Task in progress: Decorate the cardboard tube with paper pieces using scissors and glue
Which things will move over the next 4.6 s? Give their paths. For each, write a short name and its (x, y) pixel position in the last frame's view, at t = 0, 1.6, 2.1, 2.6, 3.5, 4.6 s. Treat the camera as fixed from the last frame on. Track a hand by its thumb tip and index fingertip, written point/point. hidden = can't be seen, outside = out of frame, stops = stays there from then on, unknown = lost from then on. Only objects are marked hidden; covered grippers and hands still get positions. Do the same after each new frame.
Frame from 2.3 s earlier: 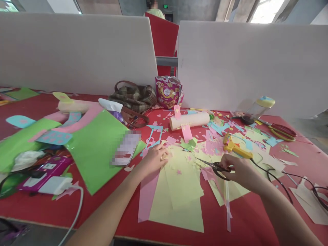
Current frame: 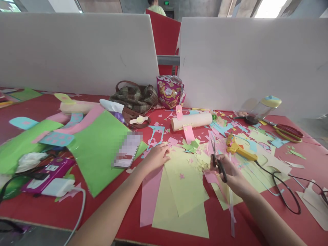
black-handled scissors: (217, 162) (197, 173) stops
yellow hot glue gun: (238, 148) (248, 121) (210, 130) (207, 131) (211, 130) (219, 125)
left hand: (168, 157)/(169, 157) (168, 140)/(166, 140) (180, 133)/(179, 133) (179, 132)/(178, 133) (180, 133)/(179, 133) (188, 128)/(188, 129)
right hand: (218, 174)/(217, 165) (242, 135)/(242, 135) (209, 139)/(213, 140) (207, 140)/(211, 142) (211, 137)/(214, 138) (220, 136)/(222, 135)

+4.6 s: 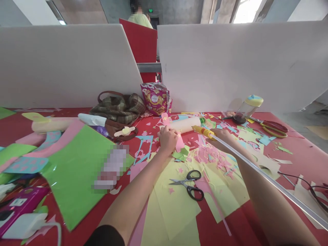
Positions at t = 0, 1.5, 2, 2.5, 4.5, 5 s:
yellow hot glue gun: (205, 132) (210, 151) (210, 151) (210, 151) (203, 138) (193, 135)
cardboard tube with pink paper wings: (184, 125) (182, 125) (181, 126) (181, 128) (177, 127) (177, 127)
left hand: (177, 135)/(177, 136) (175, 141)/(171, 138) stops

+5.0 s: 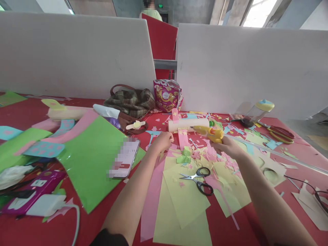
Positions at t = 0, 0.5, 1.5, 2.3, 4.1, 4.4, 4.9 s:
yellow hot glue gun: (211, 133) (198, 140) (197, 142) (213, 148) (218, 150) stops
left hand: (174, 140)/(174, 143) (176, 137)/(177, 140) (179, 135)/(179, 138) (180, 137)/(178, 136) unknown
right hand: (211, 146)/(216, 151) (200, 150)/(204, 152) (199, 150)/(201, 152) (218, 151)/(219, 147) (185, 136)/(186, 142) (186, 138)/(187, 143) (187, 141)/(183, 142)

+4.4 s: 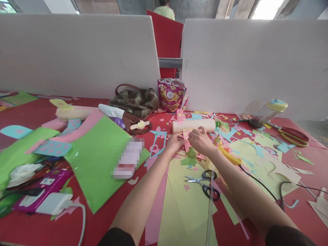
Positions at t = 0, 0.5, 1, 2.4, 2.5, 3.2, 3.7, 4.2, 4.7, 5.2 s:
yellow hot glue gun: (225, 152) (225, 152) (225, 152) (220, 147) (221, 146) (217, 145) (210, 145) (209, 145) (209, 145) (212, 145)
right hand: (191, 139)/(192, 144) (193, 142)/(188, 143) (193, 143)/(188, 142) (226, 154)/(226, 150) (231, 154)/(227, 147) (223, 155)/(224, 154) (214, 156)/(219, 158) (212, 157)/(216, 157) (212, 157)/(215, 157) (219, 153)/(218, 152)

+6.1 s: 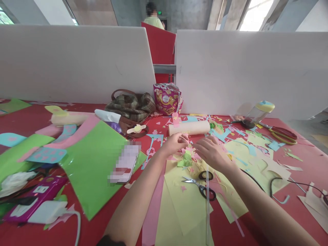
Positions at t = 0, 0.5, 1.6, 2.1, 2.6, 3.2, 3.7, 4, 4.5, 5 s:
green paper scraps: (185, 161) (185, 161) (185, 161) (185, 161) (186, 163) (204, 149) (206, 149) (223, 137) (246, 168) (246, 168)
right hand: (199, 149)/(194, 148) (196, 145)/(194, 150) (191, 144)/(190, 146) (191, 145)/(189, 146) (188, 158)/(187, 154) (209, 144)/(205, 143) (210, 143)/(208, 138) (223, 141)/(220, 132) (249, 158)/(244, 156) (223, 173)/(217, 166)

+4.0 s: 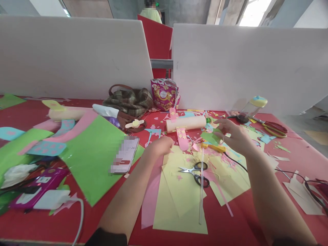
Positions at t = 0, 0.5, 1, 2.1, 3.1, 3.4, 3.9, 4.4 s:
green paper scraps: (215, 128) (236, 156) stops
pale yellow paper piece: hidden (218, 168) (220, 168) (210, 151) (191, 170) (191, 170) (193, 173) (193, 173)
left hand: (172, 149)/(172, 149) (173, 170)/(173, 167) (178, 181)/(176, 171) (180, 177)/(180, 179) (187, 170)/(184, 172) (187, 170)/(182, 173) (188, 171)/(182, 170) (189, 172)/(185, 172)
right hand: (216, 133)/(213, 125) (241, 150)/(236, 148) (217, 164)/(212, 158) (219, 150)/(211, 143) (192, 169)/(193, 159) (194, 167)/(195, 162) (190, 170)/(194, 162) (190, 172)/(193, 163)

